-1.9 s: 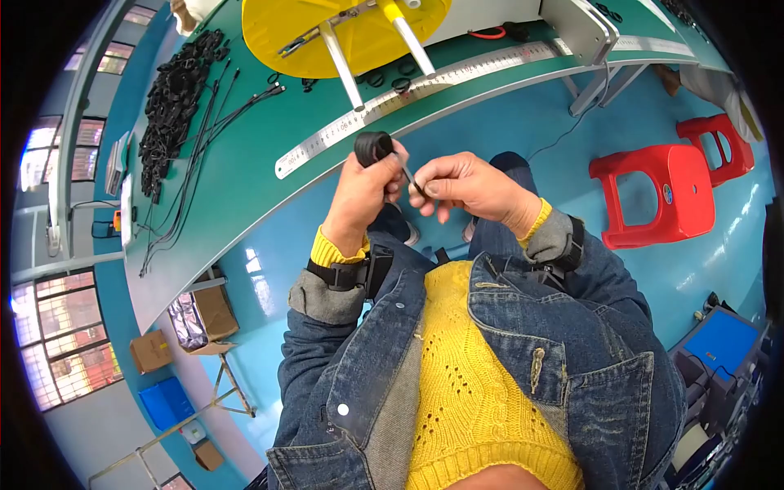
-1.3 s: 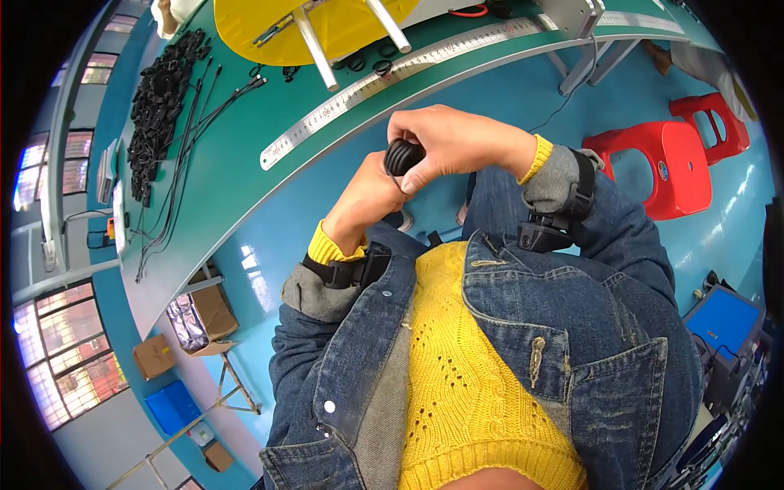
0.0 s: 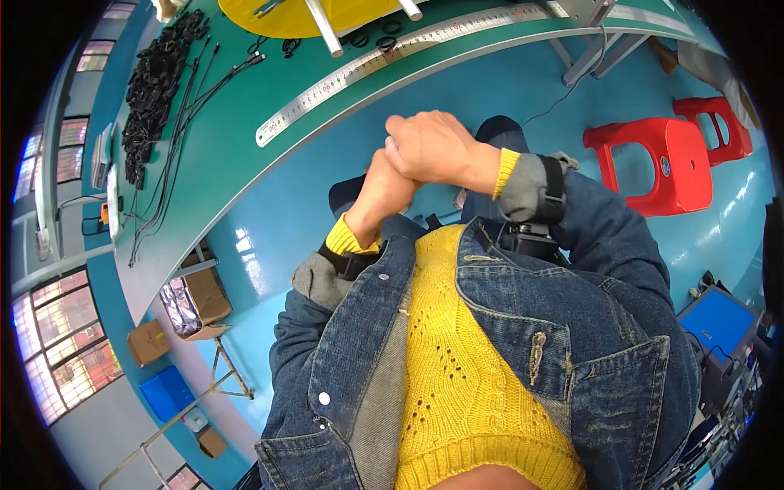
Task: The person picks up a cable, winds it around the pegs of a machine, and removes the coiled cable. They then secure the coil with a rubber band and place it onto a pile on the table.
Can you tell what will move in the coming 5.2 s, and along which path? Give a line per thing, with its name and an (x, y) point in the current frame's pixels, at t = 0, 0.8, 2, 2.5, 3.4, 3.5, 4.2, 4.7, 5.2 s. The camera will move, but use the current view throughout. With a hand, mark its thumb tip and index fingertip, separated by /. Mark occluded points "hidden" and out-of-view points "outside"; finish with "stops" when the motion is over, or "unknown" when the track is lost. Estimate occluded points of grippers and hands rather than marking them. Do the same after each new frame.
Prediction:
black cable: (397, 160) (393, 175) (264, 154) hidden hidden hidden hidden hidden hidden
black cable: hidden hidden hidden (197, 90) (223, 317) (236, 316) (367, 158) outside outside
left hand: (435, 174)/(426, 163) (357, 131)/(420, 186) (285, 158)/(289, 171) (202, 90)/(196, 94) (220, 322)/(222, 302) (228, 321)/(230, 302) (355, 178)/(345, 151) outside outside
right hand: (375, 162)/(404, 146) (390, 162)/(390, 168) (407, 175)/(420, 177) (427, 177)/(434, 180) (323, 129)/(291, 131) (312, 132)/(283, 139) (398, 159)/(393, 141) outside unknown

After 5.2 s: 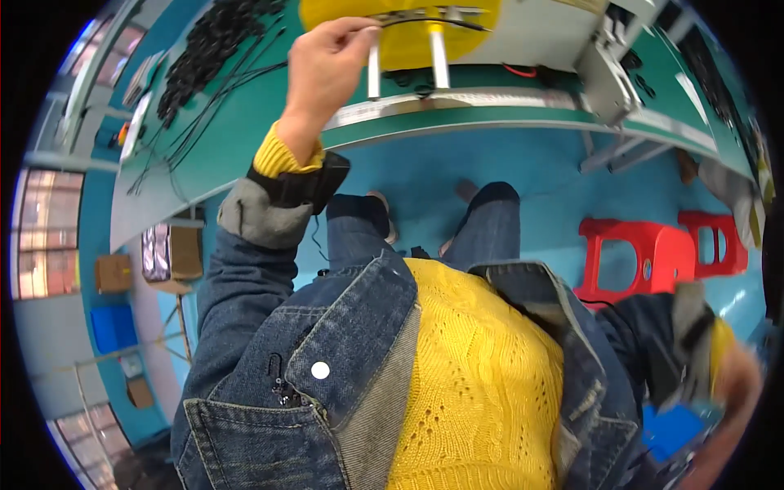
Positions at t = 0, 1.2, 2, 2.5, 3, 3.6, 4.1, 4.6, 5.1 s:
black cable: (404, 21) (402, 19) (394, 40) (403, 65) (423, 56) (413, 56) (418, 54) (414, 60) (416, 53)
left hand: (374, 34)/(374, 28) (369, 35)/(369, 33) (351, 64)/(348, 46) (363, 89)/(364, 61) (397, 71)/(407, 36) (392, 89)/(390, 54) (397, 69)/(371, 24) (399, 67)/(384, 50) (402, 63)/(385, 62)

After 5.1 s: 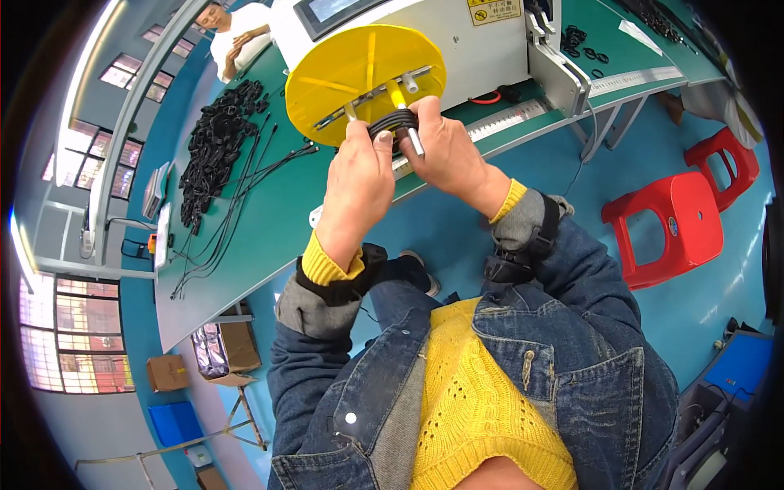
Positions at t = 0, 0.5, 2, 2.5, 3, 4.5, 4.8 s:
black cable: (392, 124) (431, 240) (434, 262) (397, 226) (380, 157) (420, 246) (417, 258)
black rubber band: hidden (414, 152) (414, 152) (412, 156) (433, 142) (407, 252) hidden
left hand: (384, 136)/(371, 139) (425, 231)/(419, 236) (450, 279)/(444, 282) (422, 222)/(422, 228) (403, 158)/(396, 159) (434, 260)/(422, 236) (435, 262)/(418, 232)
right hand: (401, 136)/(413, 110) (443, 216)/(443, 203) (438, 262)/(432, 252) (414, 150)/(415, 149) (428, 140)/(429, 143) (426, 262)/(404, 228) (429, 277)/(420, 249)

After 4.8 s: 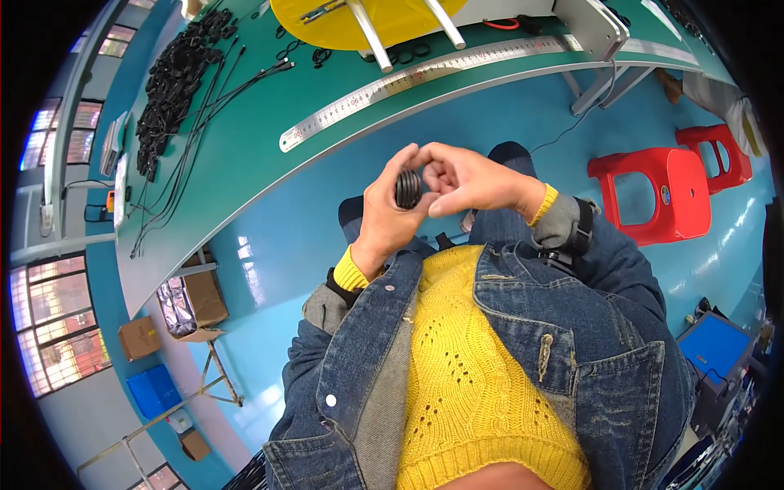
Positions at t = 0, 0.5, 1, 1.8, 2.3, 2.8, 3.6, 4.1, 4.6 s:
black cable: hidden hidden hidden (157, 89) (264, 141) (398, 38) (364, 1) (360, 10) (390, 16)
left hand: (430, 194)/(410, 158) (428, 208)/(423, 196) (166, 109)/(174, 106) (149, 108)/(149, 103) (250, 154)/(257, 144) (388, 52)/(383, 34) (348, 18)/(345, 16) (326, 30)/(320, 24) (352, 63)/(346, 39)
right hand: (429, 211)/(415, 177) (392, 214)/(413, 192) (442, 214)/(451, 206) (443, 201)/(447, 193) (450, 89)/(449, 39) (486, 51)/(490, 30) (452, 28)/(467, 40) (487, 140)/(494, 146) (493, 154)/(497, 156)

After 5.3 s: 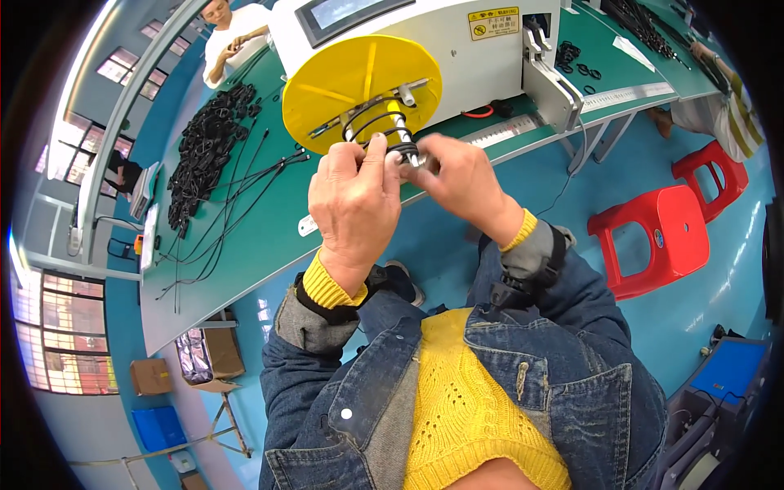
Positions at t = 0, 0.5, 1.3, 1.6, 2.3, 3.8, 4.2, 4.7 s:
black cable: (390, 135) (387, 146) (400, 151) (425, 207) (427, 263) (402, 269) (391, 251) (383, 168)
left hand: (386, 170)/(373, 129) (382, 171)/(348, 129) (395, 169)/(375, 162) (426, 227)/(403, 224) (443, 239)/(444, 267) (419, 283)/(410, 288) (409, 257)/(406, 266) (402, 170)/(405, 176)
right hand: (406, 173)/(423, 142) (392, 173)/(414, 89) (402, 168)/(414, 138) (435, 213)/(436, 191) (433, 245)/(439, 235) (416, 269)/(398, 255) (410, 165)/(412, 155) (417, 167)/(415, 165)

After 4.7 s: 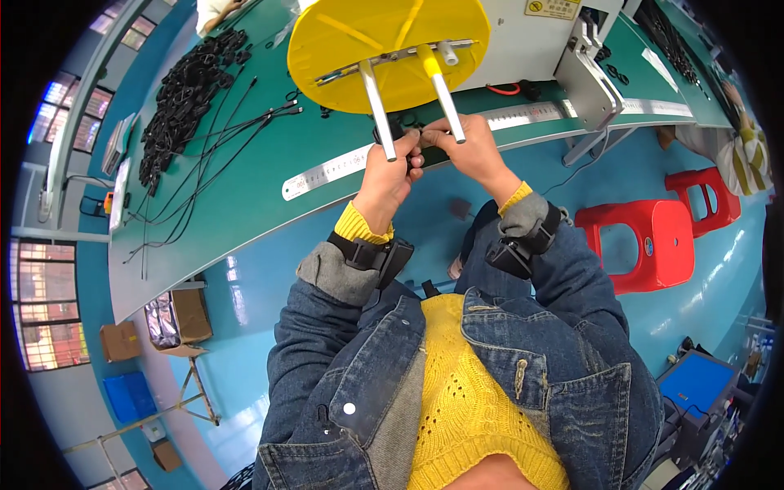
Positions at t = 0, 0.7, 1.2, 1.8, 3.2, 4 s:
black cable: (392, 130) (359, 134) (378, 199) (430, 237) (216, 134) hidden
black rubber band: (420, 135) (463, 130) (423, 222) (416, 240) hidden hidden
left hand: (414, 134)/(416, 142) (388, 141)/(389, 151) (408, 206)/(409, 209) (444, 262)/(440, 251) (211, 148)/(227, 149) (175, 156)/(177, 156)
right hand: (431, 134)/(428, 131) (467, 129)/(462, 131) (439, 226)/(424, 228) (430, 253)/(412, 213) (467, 255)/(471, 262) (472, 247)/(476, 252)

